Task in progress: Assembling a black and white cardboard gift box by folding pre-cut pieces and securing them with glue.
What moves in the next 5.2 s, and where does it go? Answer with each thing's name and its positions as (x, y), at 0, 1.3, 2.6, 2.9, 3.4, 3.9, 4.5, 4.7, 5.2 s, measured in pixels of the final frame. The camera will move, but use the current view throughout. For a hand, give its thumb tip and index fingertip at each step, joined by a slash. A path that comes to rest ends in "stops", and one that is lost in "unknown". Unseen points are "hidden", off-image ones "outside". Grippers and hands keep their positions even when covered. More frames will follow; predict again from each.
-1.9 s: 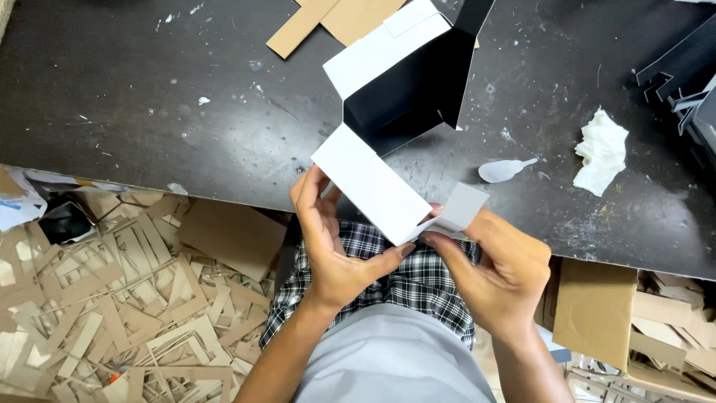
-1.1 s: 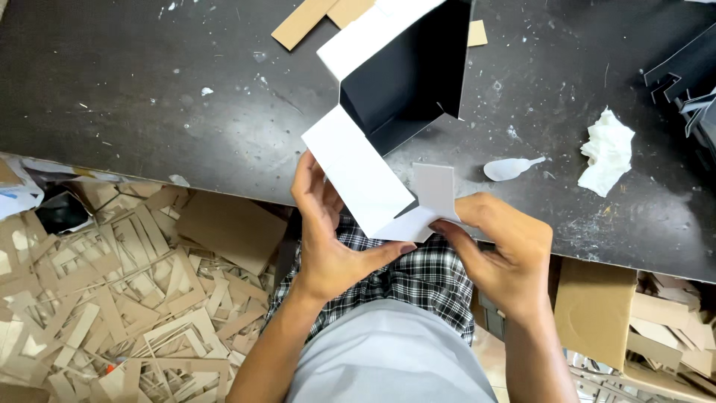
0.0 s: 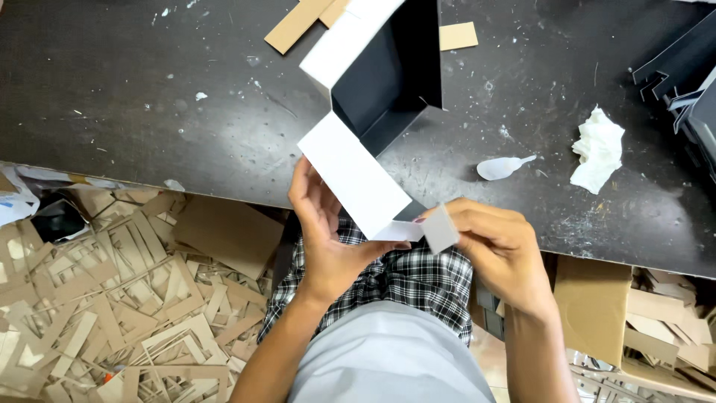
black and white cardboard gift box: (367, 129) (347, 141) (365, 125) (360, 128) (359, 133) (355, 136) stops
small translucent glue bottle: (501, 168) (501, 168) (501, 168) (505, 168) (579, 219) (518, 225) (513, 225) (512, 225) (568, 218)
left hand: (403, 244)/(308, 157) (377, 246)/(351, 176) (422, 205)/(443, 156) (447, 199)/(437, 158) (434, 202)/(437, 163) (439, 211)/(435, 171) (442, 211)/(437, 171) (443, 211)/(437, 172) (436, 213)/(434, 171)
right hand: (440, 234)/(424, 233) (430, 240)/(410, 208) (534, 198)/(547, 182) (497, 181)/(527, 151) (571, 216)/(584, 200) (535, 219)/(537, 223) (573, 222)/(528, 222) (570, 221)/(530, 221) (562, 219)/(590, 204)

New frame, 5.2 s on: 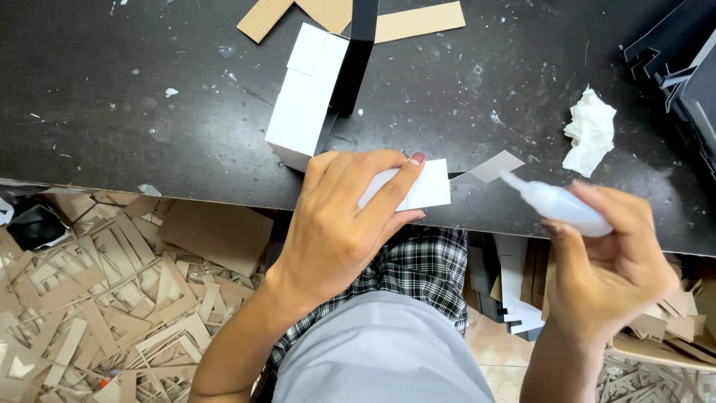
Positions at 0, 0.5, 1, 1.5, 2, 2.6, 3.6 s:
small translucent glue bottle: (559, 206) (490, 150) stops
left hand: (423, 206)/(417, 163) (422, 201)/(415, 161) (421, 203)/(415, 157) (426, 204)/(418, 163) (428, 200)/(421, 166) (429, 201)/(421, 167) (428, 205)/(433, 169)
right hand: (553, 206)/(582, 189) (482, 160)/(497, 151) (528, 199)/(554, 156) (493, 191)/(459, 186) (479, 207)/(451, 192) (479, 211)/(450, 195) (478, 224)/(455, 207)

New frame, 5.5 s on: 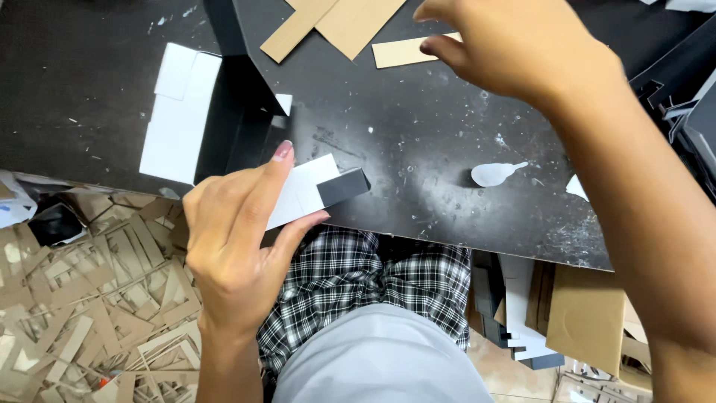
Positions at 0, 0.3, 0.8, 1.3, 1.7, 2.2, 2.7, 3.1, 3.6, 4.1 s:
black and white cardboard gift box: (235, 146) (200, 145) (215, 152) (262, 170) (270, 179) (266, 186) (259, 161) (261, 160) (359, 129) (386, 135)
brown cardboard strip: (416, 50) (412, 52) (379, 35) (422, 240) (398, 236) (398, 238) (435, 177) (415, 142) hidden hidden
left hand: (328, 202)/(281, 159) (311, 196)/(263, 157) (315, 194)/(282, 157) (345, 194)/(337, 169) (348, 199)/(356, 173) (352, 190)/(363, 173) (349, 210)/(317, 171) (213, 212)/(108, 156) (250, 220)/(153, 114) (331, 230)/(353, 198)
right hand: (434, 47)/(429, 14) (413, 52)/(405, 14) (399, 36)/(405, 29) (432, 254)/(436, 212) (419, 257)/(408, 225) (417, 256)/(410, 225) (436, 172)/(451, 129) (428, 155)/(418, 132) (426, 172)/(434, 131) (418, 193)/(398, 171)

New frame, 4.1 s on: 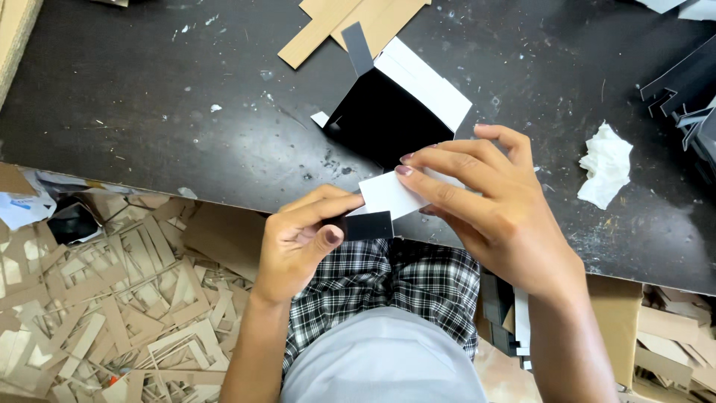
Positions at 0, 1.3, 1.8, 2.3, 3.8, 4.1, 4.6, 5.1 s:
small translucent glue bottle: hidden (524, 198) (446, 210) (434, 213) (440, 214) (446, 209) (512, 156) (493, 160)
left hand: (338, 231)/(361, 201) (347, 222)/(366, 214) (346, 221)/(366, 211) (346, 222)/(366, 212) (344, 223)/(365, 214) (346, 223)/(365, 214) (351, 218)/(367, 211) (351, 218)/(366, 214)
right hand: (424, 197)/(405, 175) (518, 199)/(529, 182) (480, 201)/(457, 197) (474, 205)/(446, 202) (473, 209)/(451, 202) (474, 201)/(459, 198) (502, 163)/(526, 143) (479, 168)/(493, 148)

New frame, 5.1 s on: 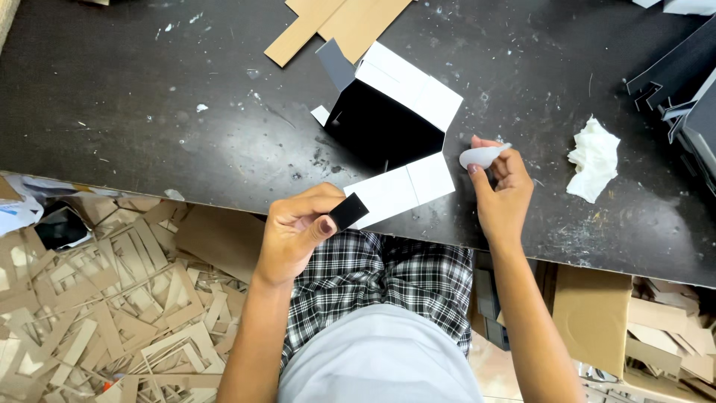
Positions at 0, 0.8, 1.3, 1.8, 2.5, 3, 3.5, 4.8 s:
black and white cardboard gift box: (392, 142) (392, 141) (394, 136) (393, 136) (392, 143) (389, 154) (387, 164) (387, 187)
left hand: (337, 218)/(353, 214) (328, 214)/(353, 210) (315, 205)/(330, 198) (342, 210)/(341, 200) (333, 217)/(348, 206) (335, 220)/(357, 215) (344, 226)/(360, 221) (341, 234)/(362, 234)
right hand: (467, 165)/(480, 145) (405, 219)/(407, 178) (393, 201)/(396, 187) (394, 198)/(390, 192) (393, 205)/(385, 198) (400, 211)/(392, 204) (402, 214)/(394, 207) (431, 273)/(460, 270)

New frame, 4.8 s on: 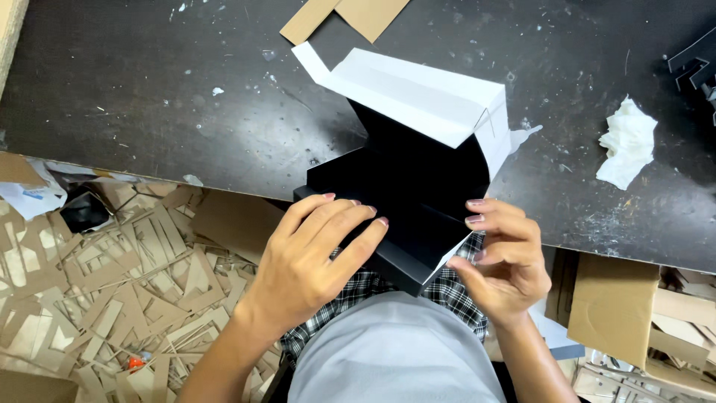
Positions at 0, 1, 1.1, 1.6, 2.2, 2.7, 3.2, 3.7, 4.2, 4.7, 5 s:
black and white cardboard gift box: (408, 174) (346, 283) (343, 278) (339, 225) (354, 188) (344, 166) (356, 162) (352, 165) (410, 100) (358, 122) (341, 139)
left hand: (360, 222)/(382, 222) (236, 244)/(255, 250) (228, 213)/(246, 241) (236, 201)/(267, 178) (388, 270)/(361, 180) (342, 228)/(362, 208) (356, 228)/(369, 206) (362, 218)/(362, 187) (420, 232)/(286, 140) (422, 223)/(321, 154) (407, 214)/(328, 162)
right hand: (452, 262)/(483, 259) (456, 260)/(441, 205) (453, 282)/(432, 213) (446, 259)/(461, 171) (392, 266)/(433, 177) (453, 237)/(429, 247) (416, 251)/(410, 220) (459, 216)/(417, 211) (456, 166)/(462, 174) (435, 195)/(440, 196) (420, 244)/(412, 208)

